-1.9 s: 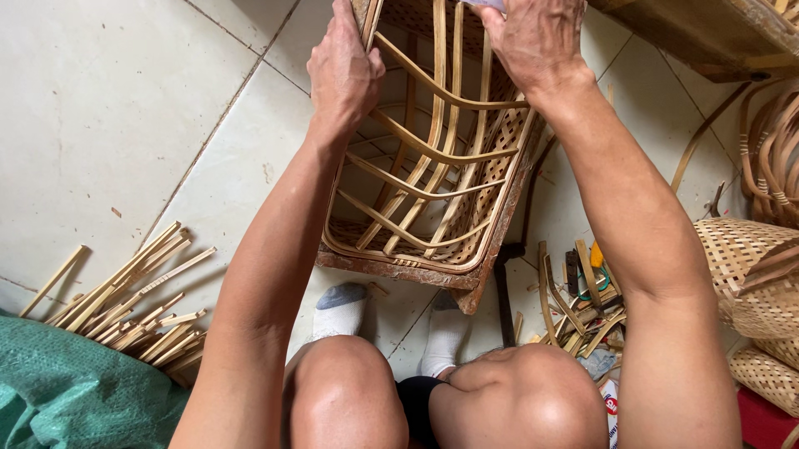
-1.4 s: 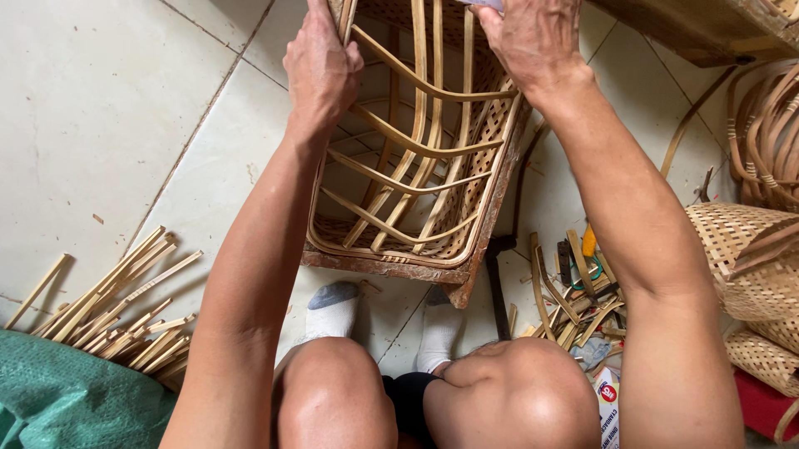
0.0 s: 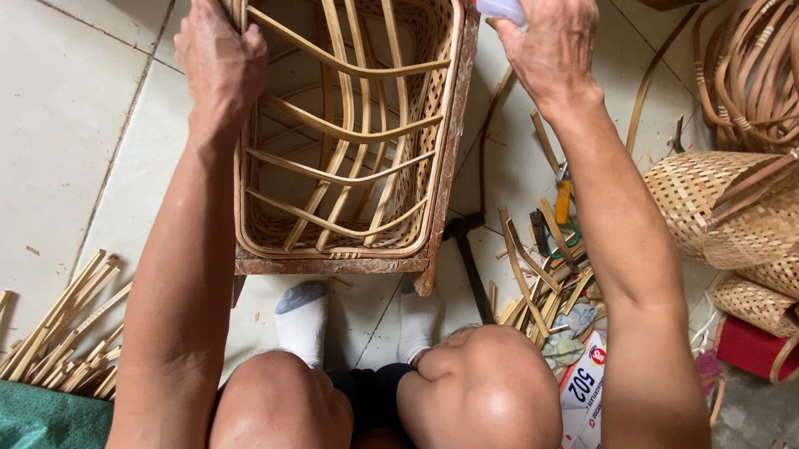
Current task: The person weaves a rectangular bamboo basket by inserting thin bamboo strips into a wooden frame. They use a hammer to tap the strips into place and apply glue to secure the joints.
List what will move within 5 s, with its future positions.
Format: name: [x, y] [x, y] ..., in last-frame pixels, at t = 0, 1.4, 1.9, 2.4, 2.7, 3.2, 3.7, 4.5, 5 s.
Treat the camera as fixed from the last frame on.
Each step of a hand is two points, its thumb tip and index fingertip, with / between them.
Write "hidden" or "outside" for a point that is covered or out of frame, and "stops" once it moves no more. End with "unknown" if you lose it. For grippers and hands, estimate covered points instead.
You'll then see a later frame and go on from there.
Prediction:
small glue bottle with red nozzle: [502, 9] [473, 147] [468, 183] [461, 230] [455, 232] [464, 274] [488, 242] [485, 234] [465, 237]
rectangular bamboo basket in wooden frame: [347, 125] hidden hidden [367, 150] [367, 150] [371, 158] [371, 164] [368, 160] [365, 161]
right hand: [497, 23]/[512, 5] [480, 145]/[467, 160] [474, 181]/[463, 196] [464, 228]/[455, 240] [459, 231]/[452, 246] [468, 276]/[458, 283] [486, 258]/[499, 228] [487, 243]/[491, 220] [469, 246]/[468, 224]

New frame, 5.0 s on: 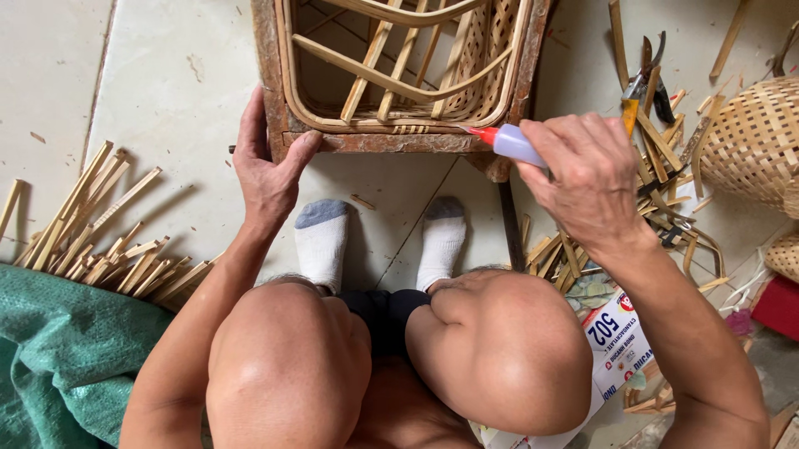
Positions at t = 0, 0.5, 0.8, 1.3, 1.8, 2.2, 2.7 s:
small glue bottle with red nozzle: [514, 145] [504, 149] [495, 147] [470, 145] [426, 148] [383, 150] [316, 55]
left hand: [314, 136]/[266, 82] [315, 137]/[266, 84] [315, 138]/[266, 84] [315, 140]/[263, 82] [316, 143]/[264, 87] [305, 139]/[261, 91] [290, 135]/[262, 96]
right hand: [517, 157]/[523, 126] [505, 160]/[512, 128] [497, 159]/[501, 128] [474, 159]/[474, 128] [439, 164]/[435, 132] [395, 167]/[388, 133] [340, 25]/[314, 12]

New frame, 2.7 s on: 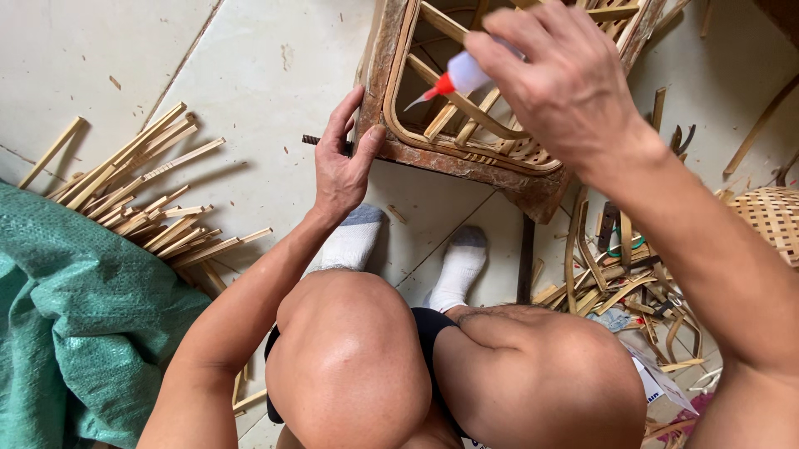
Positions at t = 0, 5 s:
rectangular bamboo basket in wooden frame: [512, 60] [530, 4]

